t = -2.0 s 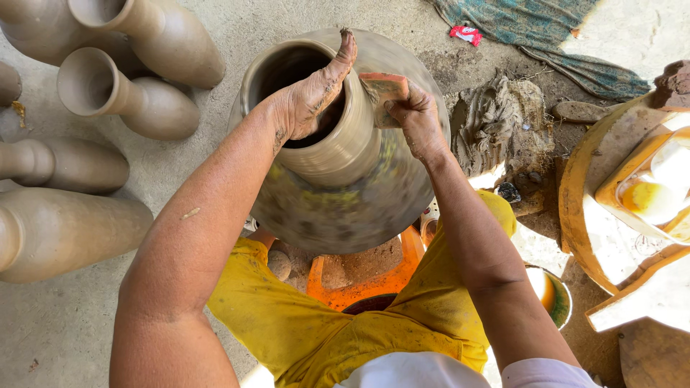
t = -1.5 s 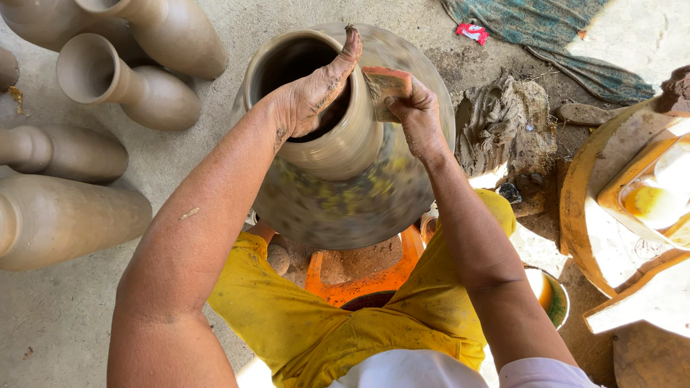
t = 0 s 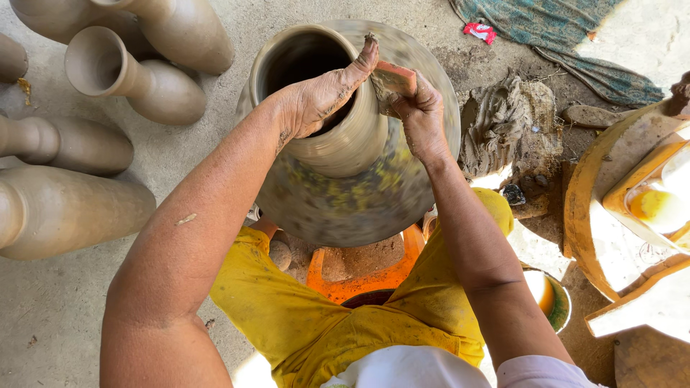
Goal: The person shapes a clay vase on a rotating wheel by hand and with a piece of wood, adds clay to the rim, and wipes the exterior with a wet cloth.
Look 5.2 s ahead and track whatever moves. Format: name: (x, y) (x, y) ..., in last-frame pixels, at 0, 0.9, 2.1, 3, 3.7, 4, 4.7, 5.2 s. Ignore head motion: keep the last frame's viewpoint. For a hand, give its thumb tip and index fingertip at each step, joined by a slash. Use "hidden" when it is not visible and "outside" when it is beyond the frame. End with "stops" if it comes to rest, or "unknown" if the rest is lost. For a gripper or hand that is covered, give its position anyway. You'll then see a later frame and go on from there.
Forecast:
tall wet clay cylinder vase: (319, 102) (317, 104) (316, 100) (324, 106) (321, 103) (328, 106) (329, 107) (332, 110)
flat reddish wooden shaping piece: (394, 83) (392, 83) (393, 91) (398, 98) (395, 88) stops
left hand: (366, 51)/(366, 60) (368, 55)/(379, 71) (248, 183)/(266, 187) (304, 219)/(304, 226) (366, 234)/(367, 209) (374, 54)/(342, 114) (386, 48)/(345, 100) (392, 54)/(340, 101)
right hand: (391, 96)/(386, 74) (390, 93)/(386, 74) (385, 102)/(388, 84) (391, 108)/(392, 89) (388, 109)/(385, 79) stops

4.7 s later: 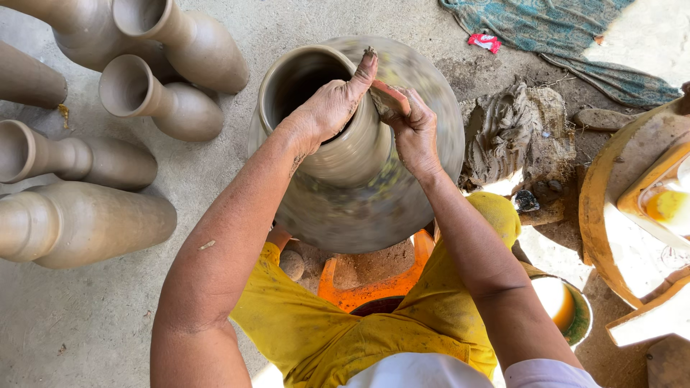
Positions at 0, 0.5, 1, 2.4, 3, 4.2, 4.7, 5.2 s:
left hand: (372, 60)/(339, 110) (378, 64)/(334, 111) (379, 64)/(339, 114) (371, 68)/(361, 124) (371, 69)/(344, 118) (368, 68)/(373, 118) (365, 69)/(327, 116) (181, 76)/(198, 61)

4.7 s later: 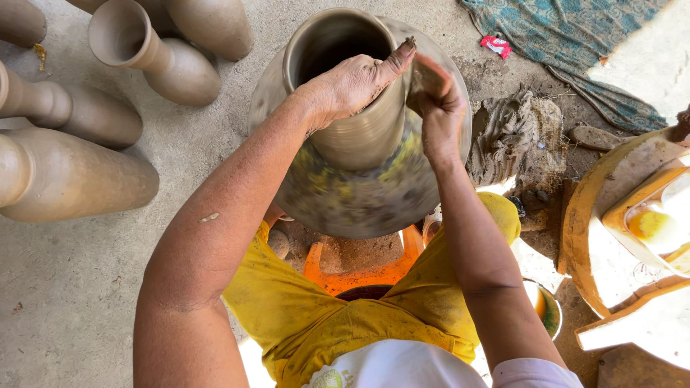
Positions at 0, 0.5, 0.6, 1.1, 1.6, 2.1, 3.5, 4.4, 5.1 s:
flat reddish wooden shaping piece: (430, 79) (417, 88) (417, 88) (414, 87) (416, 89) (418, 91) (593, 169) (570, 208) (534, 310)
left hand: (409, 50)/(357, 94) (208, 25)/(225, 12) (199, 55)/(195, 49) (314, 212)/(314, 211) (384, 258)/(382, 254) (388, 263)/(381, 254) (380, 262)/(377, 251) (351, 232)/(354, 223) (274, 178)/(254, 173)
right hand: (415, 94)/(421, 65) (412, 102)/(412, 75) (411, 103)/(410, 75) (413, 102)/(407, 74) (411, 101)/(413, 74) (414, 103)/(412, 78) (572, 170)/(581, 163) (560, 204)/(566, 200) (562, 285)/(574, 275)

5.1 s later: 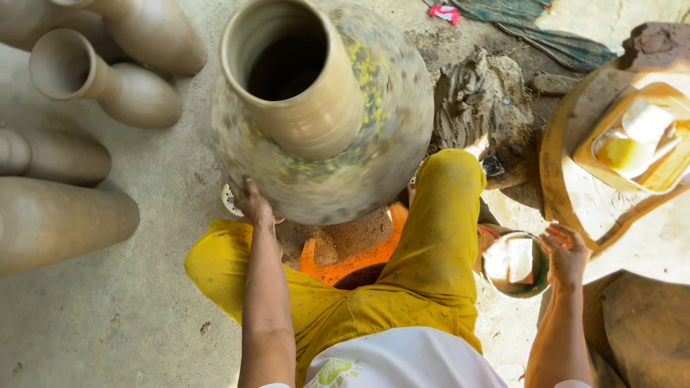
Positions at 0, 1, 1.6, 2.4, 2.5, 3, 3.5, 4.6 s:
round gray pottery wheel: (322, 116) (323, 119) (325, 116) (323, 118) (322, 118) (326, 119) (323, 119) (332, 126)
left hand: (247, 182)/(226, 182) (315, 206)/(298, 210) (324, 208)/(304, 213) (297, 200)/(270, 176) (295, 202)/(272, 177) (296, 201)/(273, 178) (297, 202)/(273, 179) (292, 166)/(271, 149)
right hand: (540, 230)/(549, 219) (357, 107)/(356, 101) (353, 104)/(360, 106) (387, 103)/(379, 101) (372, 104)/(370, 105) (359, 106)/(361, 109) (539, 53)/(550, 39) (386, 99)/(371, 91)

